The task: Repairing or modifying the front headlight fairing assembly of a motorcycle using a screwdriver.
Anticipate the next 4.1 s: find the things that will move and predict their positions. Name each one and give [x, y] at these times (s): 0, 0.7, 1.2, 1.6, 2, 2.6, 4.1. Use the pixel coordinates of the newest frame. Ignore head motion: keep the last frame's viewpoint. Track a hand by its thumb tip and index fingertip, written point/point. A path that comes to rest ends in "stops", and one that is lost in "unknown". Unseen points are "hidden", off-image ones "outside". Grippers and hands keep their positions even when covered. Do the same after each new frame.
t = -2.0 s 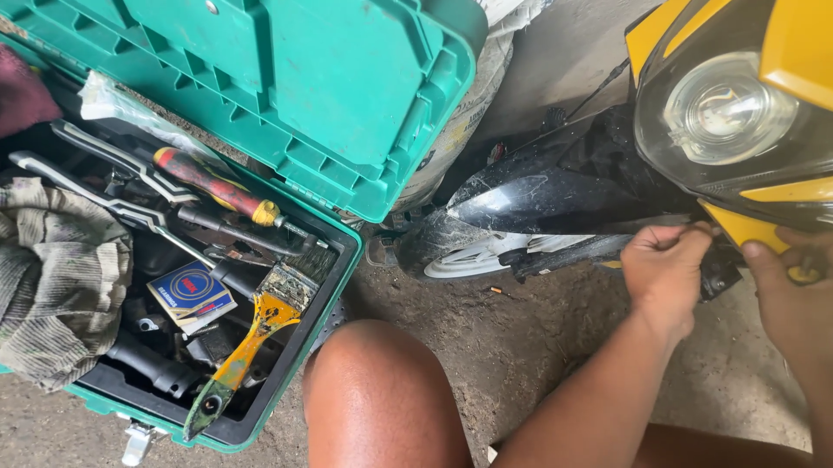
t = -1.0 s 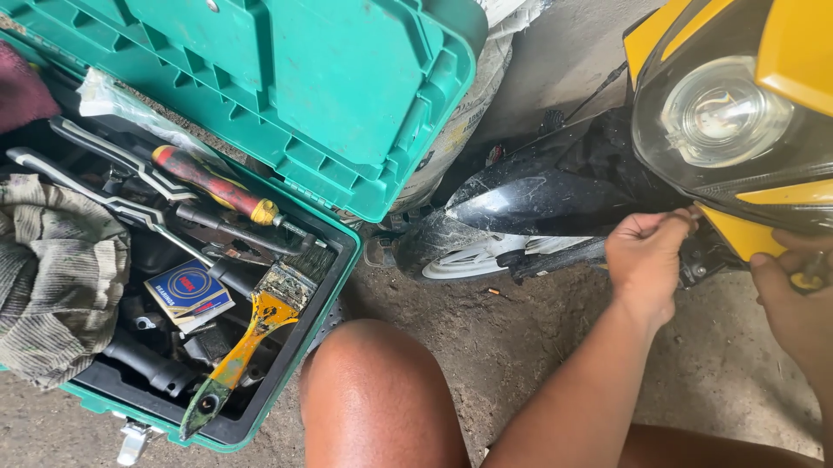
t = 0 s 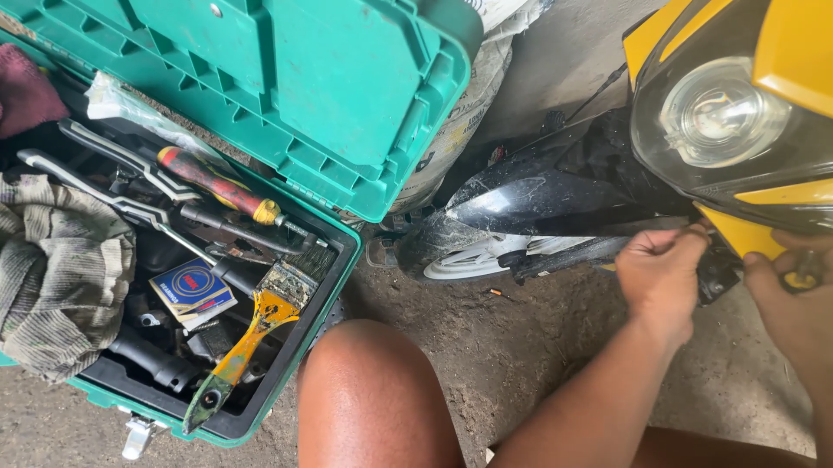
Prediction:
yellow and black screwdriver: [800, 277] [794, 270] [801, 273] [766, 290] [691, 312] [688, 285] [792, 294]
small black auxiliary light with metal bracket: [716, 277] [723, 278] [716, 276] [694, 277] [669, 278] [657, 281] [699, 276]
left hand: [703, 231]/[690, 236] [706, 230]/[696, 235] [701, 231]/[686, 231] [690, 234]/[677, 234] [671, 249]/[665, 254] [660, 248]/[655, 252] [694, 230]/[691, 232]
right hand: [753, 265]/[778, 257] [757, 260]/[775, 259] [761, 268]/[781, 256] [724, 268]/[758, 263] [725, 258]/[712, 255] [705, 248]/[708, 243] [737, 274]/[763, 248]

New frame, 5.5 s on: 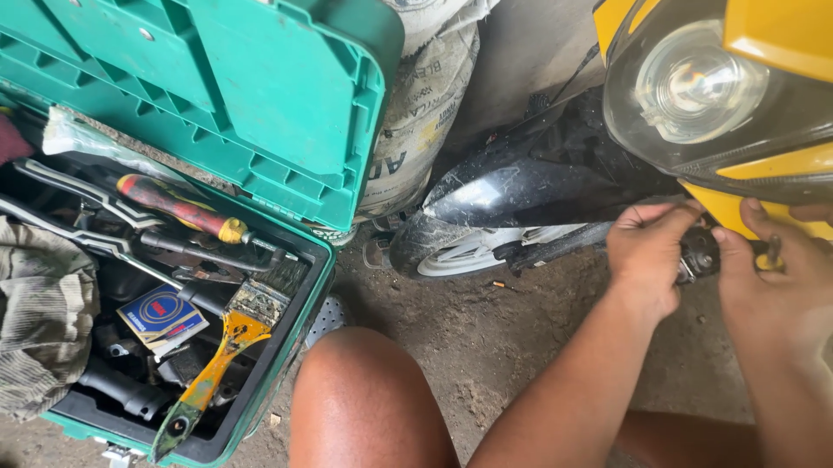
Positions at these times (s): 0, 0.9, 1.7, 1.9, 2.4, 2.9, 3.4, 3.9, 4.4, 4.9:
yellow and black screwdriver: [769, 256] [768, 261] [754, 261] [754, 260] [757, 265] [745, 295] [723, 312] [738, 314] [732, 315] [739, 318]
small black auxiliary light with metal bracket: [698, 255] [690, 262] [687, 257] [690, 257] [684, 258] [683, 267] [684, 271] [690, 274] stops
left hand: [696, 209]/[677, 211] [688, 209]/[667, 210] [681, 207]/[665, 207] [686, 208]/[669, 209] [677, 208]/[674, 207] [668, 222]/[657, 206] [665, 227]/[668, 215] [662, 229]/[669, 224] stops
right hand: [728, 242]/[751, 220] [723, 248]/[748, 231] [708, 241]/[739, 221] [711, 244]/[738, 219] [716, 244]/[742, 222] [695, 274]/[747, 234] [668, 296]/[765, 246] [679, 290]/[780, 247] [675, 290]/[772, 252] [681, 289]/[779, 253]

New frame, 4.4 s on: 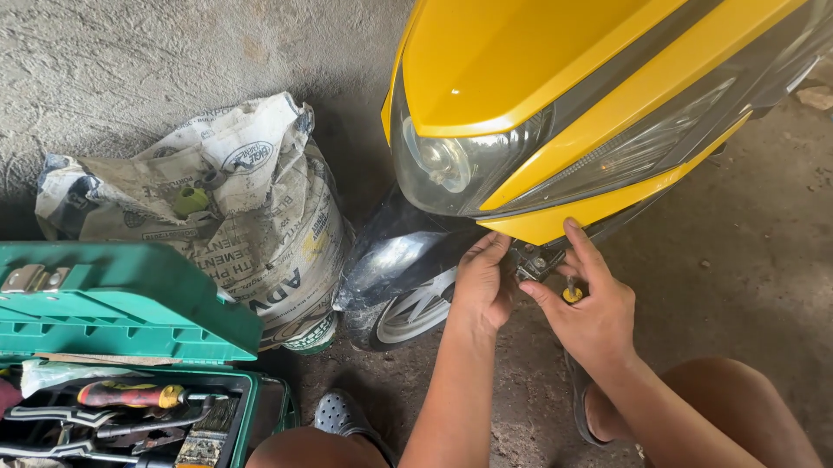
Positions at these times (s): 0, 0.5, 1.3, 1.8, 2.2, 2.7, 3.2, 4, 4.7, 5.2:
yellow and black screwdriver: [571, 291] [575, 292] [575, 292] [577, 293] [579, 296] [586, 295] [506, 320] [489, 253] [487, 253] [496, 255]
left hand: [504, 232]/[515, 226] [503, 228]/[518, 225] [505, 229]/[512, 225] [503, 234]/[506, 226] [535, 276]/[530, 234] [573, 346]/[559, 311] [502, 352]/[507, 309] [506, 245]/[511, 231] [502, 242]/[504, 228] [494, 278]/[506, 229]
right hand: [523, 288]/[574, 223] [526, 285]/[579, 222] [529, 284]/[582, 225] [531, 285]/[585, 226] [533, 288]/[602, 230] [539, 286]/[596, 259] [537, 285]/[593, 262] [535, 281]/[580, 259] stops

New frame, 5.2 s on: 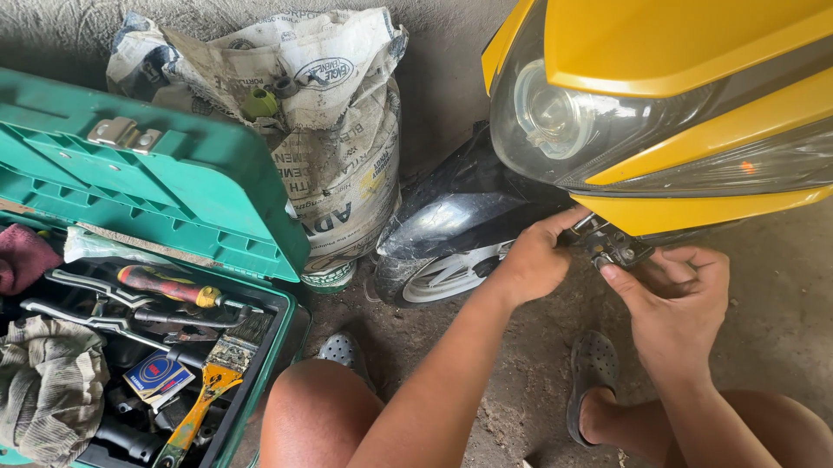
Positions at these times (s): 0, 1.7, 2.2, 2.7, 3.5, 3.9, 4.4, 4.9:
left hand: [563, 256]/[587, 208] [566, 257]/[600, 207] [566, 256]/[598, 209] [566, 258]/[601, 211] [568, 254]/[602, 216] [586, 245]/[602, 220] [595, 243]/[603, 219] [600, 242]/[606, 212]

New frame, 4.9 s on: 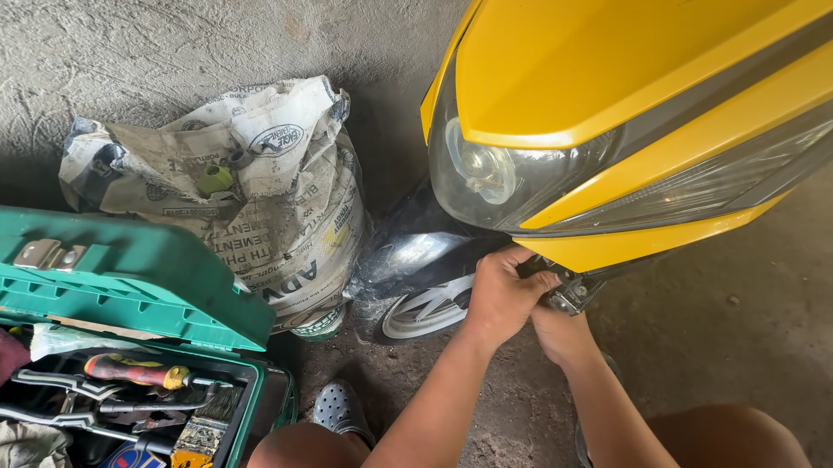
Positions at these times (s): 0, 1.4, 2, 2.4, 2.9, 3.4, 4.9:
right hand: [523, 294]/[532, 265] [524, 294]/[533, 269] [527, 294]/[532, 270] [529, 286]/[540, 264] [535, 292]/[537, 268] [535, 287]/[524, 271] [528, 282]/[512, 269]

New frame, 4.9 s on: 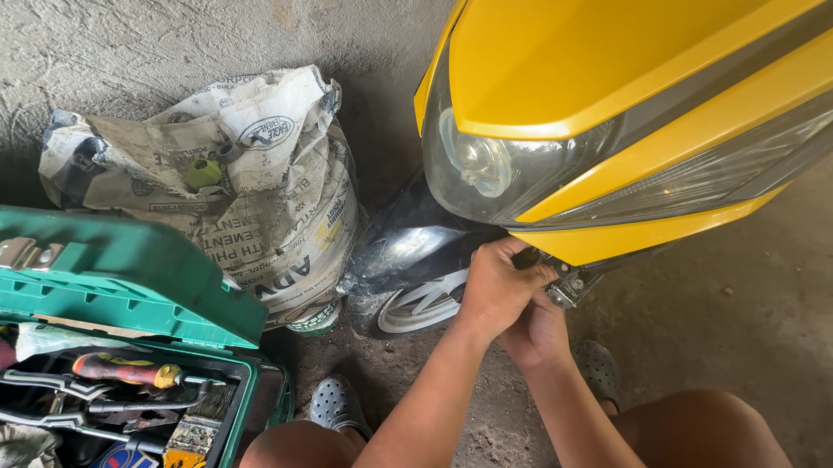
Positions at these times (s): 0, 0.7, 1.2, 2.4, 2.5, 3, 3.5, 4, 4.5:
small black auxiliary light with metal bracket: [565, 289] [564, 289] [564, 289] [565, 288] [566, 289] [574, 272] [570, 270] [562, 271] [571, 267]
left hand: [552, 270]/[555, 244] [550, 271]/[552, 243] [552, 274]/[549, 242] [549, 274]/[547, 243] [548, 274]/[545, 243] [526, 265]/[545, 229] [525, 259]/[545, 223] stops
right hand: [525, 276]/[509, 262] [529, 282]/[512, 266] [521, 280]/[505, 270] [518, 276]/[498, 267] [518, 274]/[498, 266] [530, 281]/[524, 258] [596, 273]/[583, 258] [581, 282]/[579, 254] [593, 274]/[581, 256]

